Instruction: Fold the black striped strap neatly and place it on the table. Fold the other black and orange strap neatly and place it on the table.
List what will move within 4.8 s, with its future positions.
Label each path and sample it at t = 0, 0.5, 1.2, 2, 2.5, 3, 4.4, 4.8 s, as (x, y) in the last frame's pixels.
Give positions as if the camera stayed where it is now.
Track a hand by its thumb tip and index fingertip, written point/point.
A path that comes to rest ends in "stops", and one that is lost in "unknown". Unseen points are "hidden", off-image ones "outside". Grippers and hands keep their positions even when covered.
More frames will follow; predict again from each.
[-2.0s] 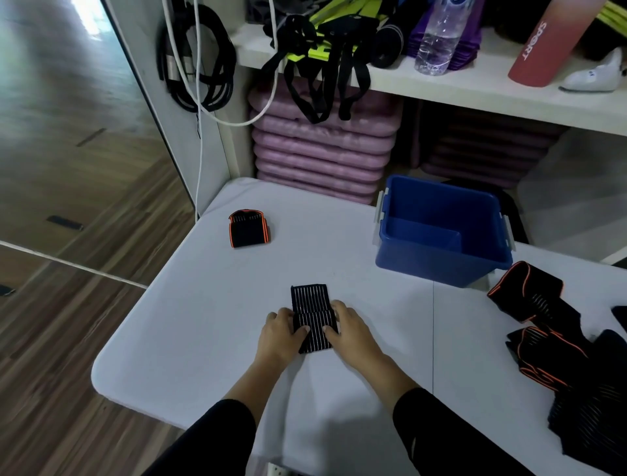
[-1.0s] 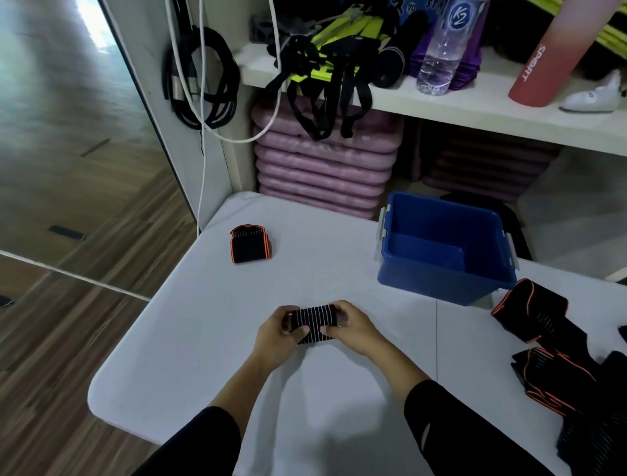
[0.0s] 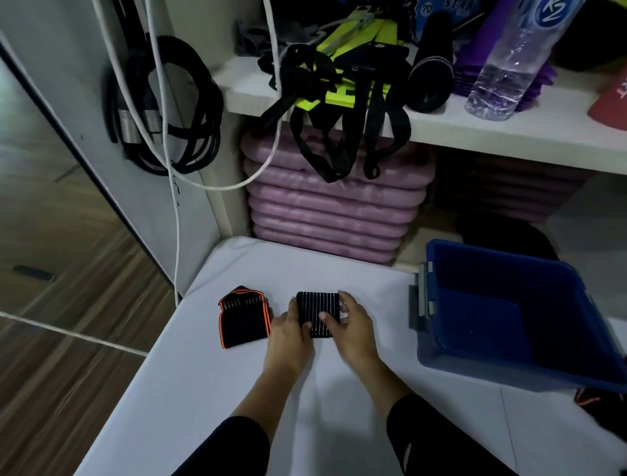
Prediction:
black and orange strap: (605, 410) (605, 410) (605, 410) (618, 400) (609, 427) outside outside outside
left hand: (304, 323)/(296, 296) (311, 347)/(306, 328) outside (623, 441)/(617, 428) (614, 465)/(604, 448) outside outside outside
right hand: (321, 313)/(338, 291) (351, 354)/(360, 340) outside outside outside outside outside outside

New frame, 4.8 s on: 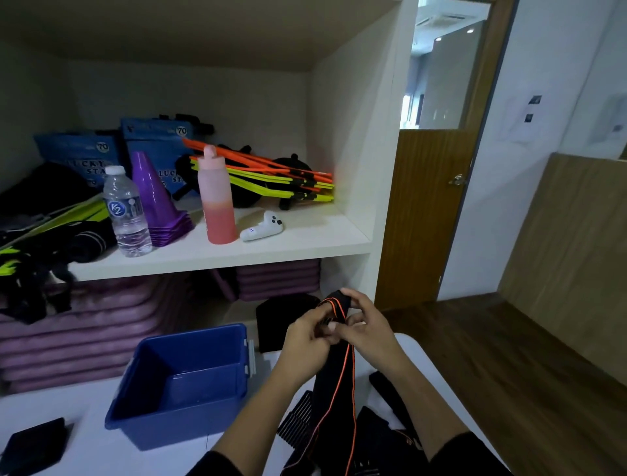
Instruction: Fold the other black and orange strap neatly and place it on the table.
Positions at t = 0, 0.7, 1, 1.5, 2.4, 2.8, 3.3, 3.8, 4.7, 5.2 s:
black and orange strap: (335, 393) (329, 377) (308, 386) (282, 387) (21, 465) outside outside outside outside outside
left hand: (329, 339)/(342, 305) (311, 309)/(311, 325) (299, 299)/(305, 283) (262, 291)/(267, 283) (46, 372)/(50, 375) outside outside outside outside outside
right hand: (330, 323)/(338, 290) (331, 290)/(326, 284) (322, 290)/(327, 287) (281, 285)/(282, 284) (76, 374)/(81, 344) outside/(3, 439) outside outside outside outside

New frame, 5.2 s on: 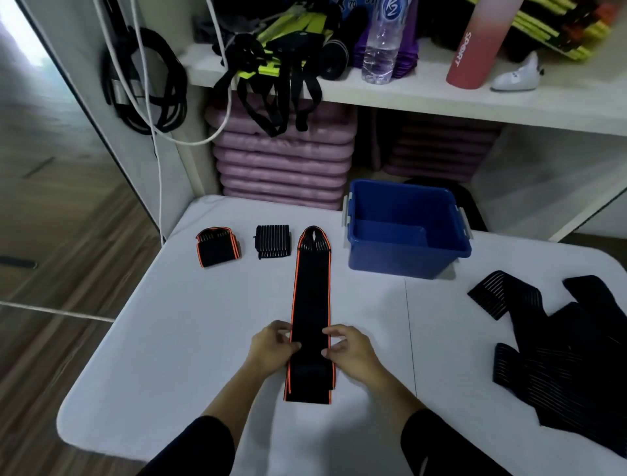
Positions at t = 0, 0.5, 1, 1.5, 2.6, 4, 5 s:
black and orange strap: (312, 316) (311, 319) (311, 319) (307, 320) (310, 323) (301, 323) (310, 330)
left hand: (299, 346)/(294, 331) (300, 411)/(306, 371) (294, 406)/(307, 373) (294, 382)/(294, 369) (308, 397)/(305, 359) (301, 356)/(297, 335) (306, 350)/(297, 329)
right hand: (322, 353)/(320, 333) (316, 415)/(309, 366) (323, 402)/(313, 375) (321, 368)/(325, 362) (319, 395)/(320, 359) (315, 357)/(311, 336) (321, 345)/(323, 328)

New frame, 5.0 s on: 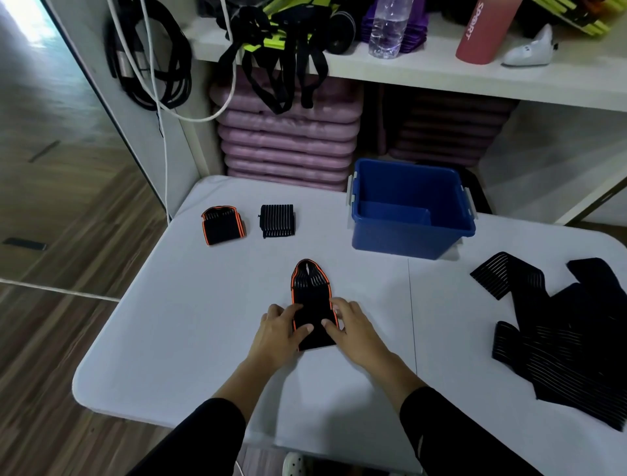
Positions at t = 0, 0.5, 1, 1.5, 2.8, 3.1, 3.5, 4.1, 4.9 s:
black and orange strap: (313, 305) (317, 311) (313, 310) (268, 281) (224, 272) (227, 274) (226, 281) stops
left hand: (309, 324)/(301, 304) (310, 348)/(310, 311) (301, 304)/(293, 292) (252, 272)/(246, 260) (213, 265)/(191, 256) (210, 264)/(200, 259) (202, 272)/(198, 258) (201, 270)/(193, 254) (201, 272)/(190, 260)
right hand: (324, 319)/(326, 303) (329, 346)/(322, 311) (319, 312)/(324, 287) (271, 275)/(273, 256) (224, 268)/(227, 238) (228, 268)/(228, 246) (225, 269)/(227, 247) (223, 267)/(229, 244) (218, 273)/(235, 249)

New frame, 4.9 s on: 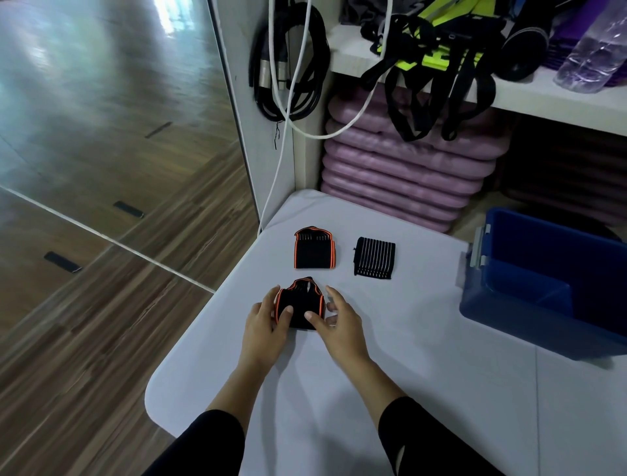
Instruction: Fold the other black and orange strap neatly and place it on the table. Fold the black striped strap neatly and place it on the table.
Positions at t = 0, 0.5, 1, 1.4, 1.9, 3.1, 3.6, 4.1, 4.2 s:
black and orange strap: (300, 304) (287, 296) (298, 299) stops
left hand: (288, 306)/(278, 287) (334, 320)/(334, 304) (536, 442)/(540, 419) outside outside outside outside outside outside
right hand: (306, 312)/(326, 285) (372, 332)/(378, 316) (599, 466)/(597, 445) outside outside outside outside outside outside

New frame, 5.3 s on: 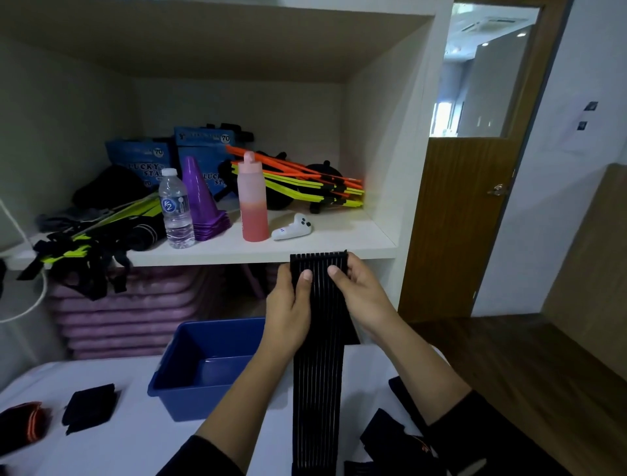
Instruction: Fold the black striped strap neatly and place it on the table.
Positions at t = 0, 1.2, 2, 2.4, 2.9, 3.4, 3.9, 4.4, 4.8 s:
black striped strap: (318, 363) (317, 316) (277, 469) outside outside outside outside stops
left hand: (306, 271)/(310, 266) (305, 249)/(303, 240) outside outside outside outside outside outside outside
right hand: (327, 265)/(320, 253) (323, 239)/(320, 234) outside outside outside outside outside outside outside

